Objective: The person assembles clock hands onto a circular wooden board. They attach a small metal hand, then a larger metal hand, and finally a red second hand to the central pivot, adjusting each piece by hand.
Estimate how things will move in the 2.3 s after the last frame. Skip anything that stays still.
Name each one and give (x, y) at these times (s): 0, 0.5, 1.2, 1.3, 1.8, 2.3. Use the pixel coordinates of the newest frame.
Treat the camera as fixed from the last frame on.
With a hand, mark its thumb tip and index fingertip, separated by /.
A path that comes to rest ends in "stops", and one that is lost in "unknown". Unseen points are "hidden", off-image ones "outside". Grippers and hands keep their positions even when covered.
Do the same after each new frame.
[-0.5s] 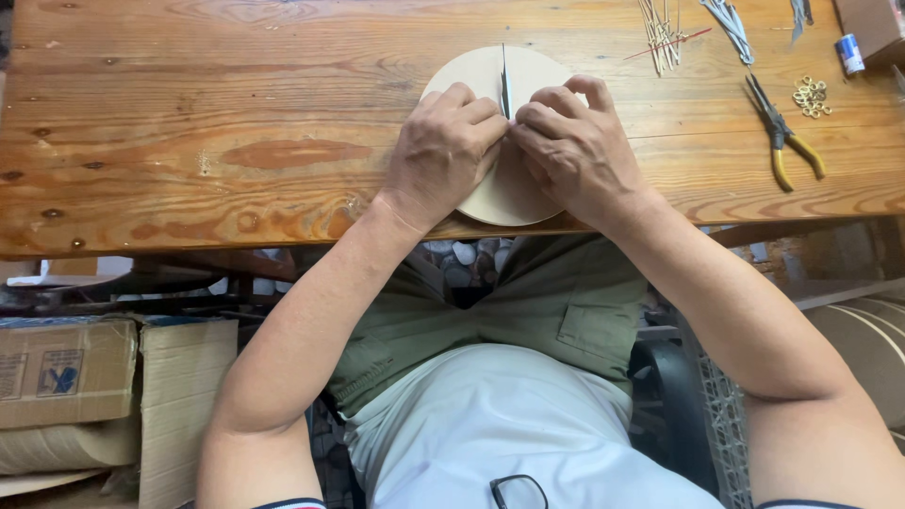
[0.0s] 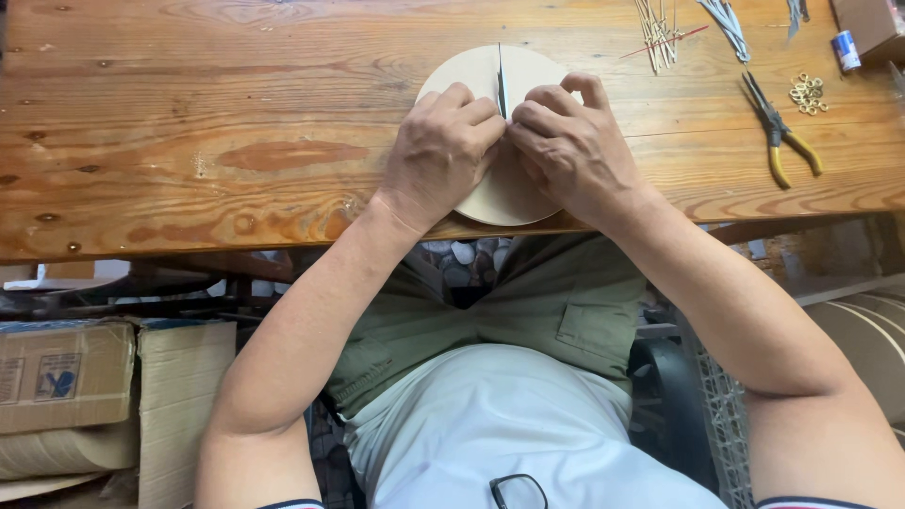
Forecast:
left hand: (487, 126)/(479, 143) (501, 131)/(501, 121) (506, 116)/(492, 133) (509, 115)/(489, 137) (504, 117)/(485, 141) (491, 126)/(481, 149)

